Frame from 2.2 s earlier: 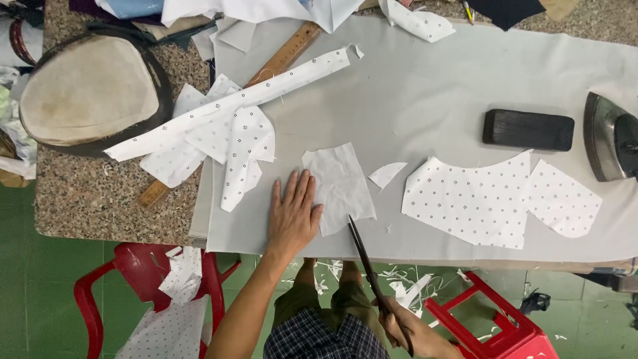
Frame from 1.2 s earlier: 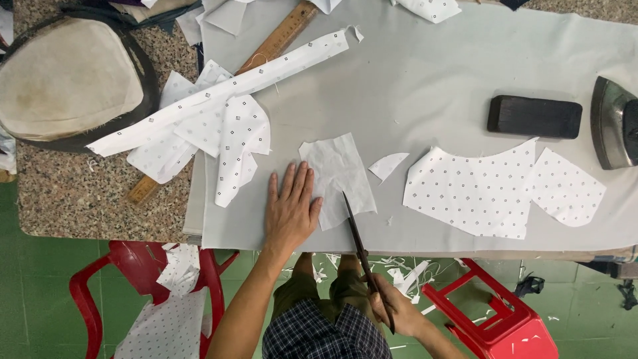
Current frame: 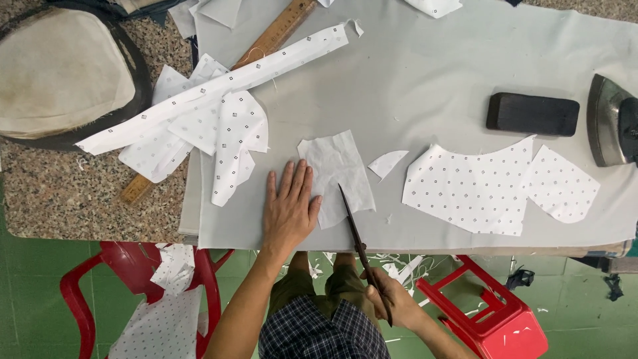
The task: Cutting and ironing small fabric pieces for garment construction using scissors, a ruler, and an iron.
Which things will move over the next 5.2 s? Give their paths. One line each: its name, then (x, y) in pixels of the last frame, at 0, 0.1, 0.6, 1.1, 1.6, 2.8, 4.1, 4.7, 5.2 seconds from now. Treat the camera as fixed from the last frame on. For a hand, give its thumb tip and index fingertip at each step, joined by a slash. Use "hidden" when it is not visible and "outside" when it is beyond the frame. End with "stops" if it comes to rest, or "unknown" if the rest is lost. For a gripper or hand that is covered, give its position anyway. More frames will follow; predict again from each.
large black tailor scissors: (360, 249) (363, 252) (353, 229) (346, 204) (381, 251) (381, 222) (418, 72) stops
left hand: (321, 196)/(310, 167) (321, 196)/(311, 167) (320, 196)/(310, 167) (320, 195)/(311, 166) (308, 192)/(294, 167) (350, 185)/(340, 156) (316, 200)/(302, 185) (386, 221)/(364, 196) (381, 220)/(358, 194)
right hand: (368, 290)/(359, 285) (368, 288)/(359, 280) (358, 266)/(350, 263) (351, 233)/(344, 242) (389, 295)/(381, 283) (387, 255)/(376, 251) (425, 116)/(423, 90) (376, 170)/(379, 137) (423, 237)/(439, 207)

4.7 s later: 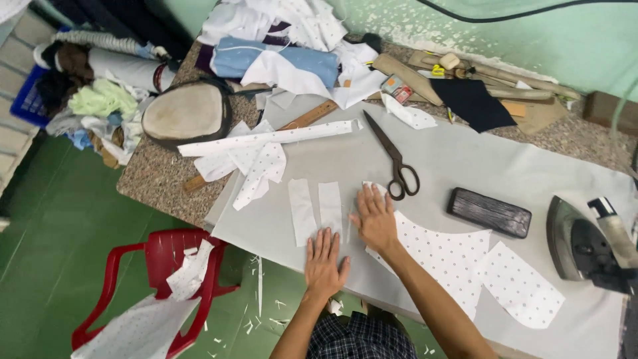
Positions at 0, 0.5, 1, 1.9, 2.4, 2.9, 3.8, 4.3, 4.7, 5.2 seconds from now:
steam iron: (590, 246) (590, 246) (590, 246) (590, 246) (590, 246) (590, 246) (587, 245) (500, 269) (424, 274) (553, 295)
large dotted fabric panel with curved edge: (439, 262) (439, 262) (439, 262) (439, 262) (433, 280) (425, 241) (411, 258) stops
left hand: (348, 257)/(337, 232) (347, 258)/(334, 231) (359, 262)/(347, 239) (382, 252)/(363, 233) (407, 254)/(417, 221) (364, 236)/(379, 232) (478, 332)/(474, 300) (380, 260)/(368, 231) (384, 255)/(373, 227) (330, 223)/(324, 213)
right hand: (350, 215)/(359, 192) (378, 285)/(396, 261) (562, 279)/(575, 266) (466, 335)/(475, 310) (444, 264)/(447, 240) (481, 297)/(472, 295) (603, 228)/(610, 216) (487, 249)/(510, 257) (414, 260)/(432, 262) (560, 266)/(579, 280)

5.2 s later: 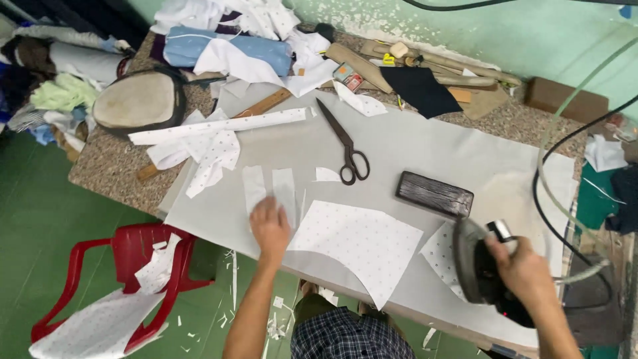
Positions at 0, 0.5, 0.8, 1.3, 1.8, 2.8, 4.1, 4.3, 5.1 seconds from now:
steam iron: (490, 269) (521, 234) (520, 233) (528, 234) (528, 234) (520, 231) (522, 248) (518, 256) (403, 256)
white interfacing strip: (255, 191) (255, 204) (294, 226) (374, 266) (372, 254) (373, 248) (373, 248) (373, 248) hidden
left hand: (280, 207)/(274, 198) (259, 204)/(258, 203) (295, 225)/(292, 214) (362, 251)/(361, 254) (363, 229)/(354, 232) (370, 251)/(363, 231) (358, 254)/(348, 222) (331, 239)/(323, 211) (313, 231)/(312, 207)
right hand: (490, 239)/(510, 252) (528, 223)/(551, 211) (527, 264)/(541, 232) (383, 282)/(383, 266) (382, 276)/(386, 260) (523, 214)/(541, 202) (525, 225)/(529, 229) (513, 237)/(535, 230) (394, 238)/(415, 234)

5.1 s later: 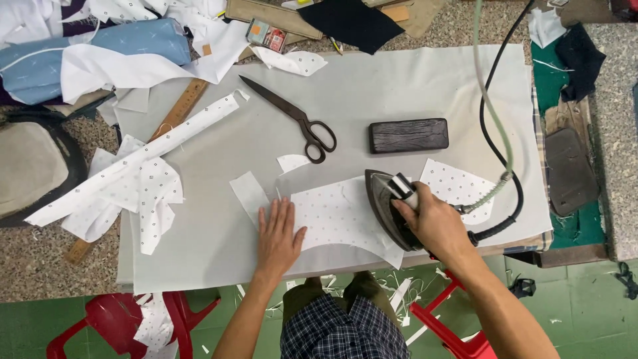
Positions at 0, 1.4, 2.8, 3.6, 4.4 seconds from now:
steam iron: (404, 211) (382, 208) (375, 211) (385, 221) (398, 233)
black rectangular block: (409, 136) (409, 135) (278, 203) stops
left hand: (307, 227)/(294, 203) (388, 154)/(391, 123) (295, 216)/(276, 192) stops
right hand: (396, 205)/(414, 190) (363, 204)/(380, 199) (357, 204)/(374, 196) (369, 215)/(386, 205) (381, 228)/(396, 220)

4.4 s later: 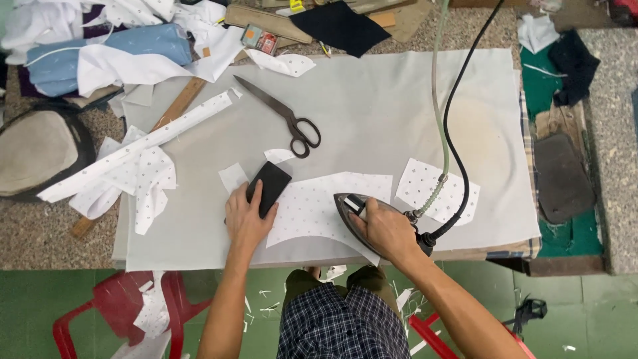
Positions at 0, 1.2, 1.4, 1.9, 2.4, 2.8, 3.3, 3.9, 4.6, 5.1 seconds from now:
steam iron: (371, 225) (483, 127) (480, 128) (482, 131) (482, 131) (482, 131) (482, 131) (482, 131) (483, 129) (488, 137)
black rectangular block: (263, 190) (383, 142) stops
white interfacing strip: (233, 178) (233, 178) (242, 197) (267, 211) (309, 263) (321, 221) (311, 211) (322, 215) (322, 215) hidden
left hand: (276, 204)/(261, 180) (270, 181)/(263, 174) (236, 179)/(208, 185) (273, 206)/(260, 197) (301, 269)/(307, 264) (303, 206)/(303, 204) (330, 251)/(338, 230) (313, 240)/(312, 214) (331, 241)/(321, 215) (331, 239)/(319, 213)
right hand: (353, 219)/(370, 213) (490, 160)/(507, 115) (482, 163)/(484, 125) (271, 245)/(277, 190) (315, 300)/(321, 254) (333, 233)/(340, 222) (321, 253)/(326, 232) (367, 231)/(370, 213) (503, 157)/(514, 124) (486, 118)/(505, 105)

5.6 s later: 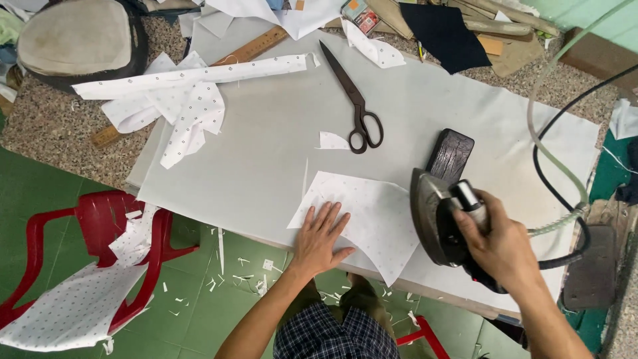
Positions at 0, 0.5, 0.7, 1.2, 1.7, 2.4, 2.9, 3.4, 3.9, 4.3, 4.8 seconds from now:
steam iron: (453, 225) (355, 209) (353, 209) (369, 219) (365, 207) (346, 205) (342, 202) (342, 204) (347, 206) (369, 229) (355, 213)
black rectangular block: (450, 160) (450, 160) (450, 160) (440, 171) (401, 147) (244, 184) (217, 161) (217, 161) (221, 157) stops
left hand: (356, 249)/(349, 212) (306, 220)/(288, 191) (298, 209)/(280, 181) (414, 174)/(449, 177) (394, 168)/(419, 146) (258, 196)/(242, 171) (283, 179)/(287, 163) (271, 237)/(260, 206) (254, 170)/(226, 144) (257, 174)/(231, 149) (253, 173)/(231, 148)
right hand: (459, 216)/(476, 194) (340, 205)/(355, 187) (336, 203)/(356, 193) (339, 208)/(345, 211) (338, 201)/(353, 196) (323, 196)/(345, 188) (325, 188)/(347, 189) (325, 188)/(349, 194) (328, 196)/(349, 190) (354, 223)/(373, 214) (336, 205)/(357, 200)

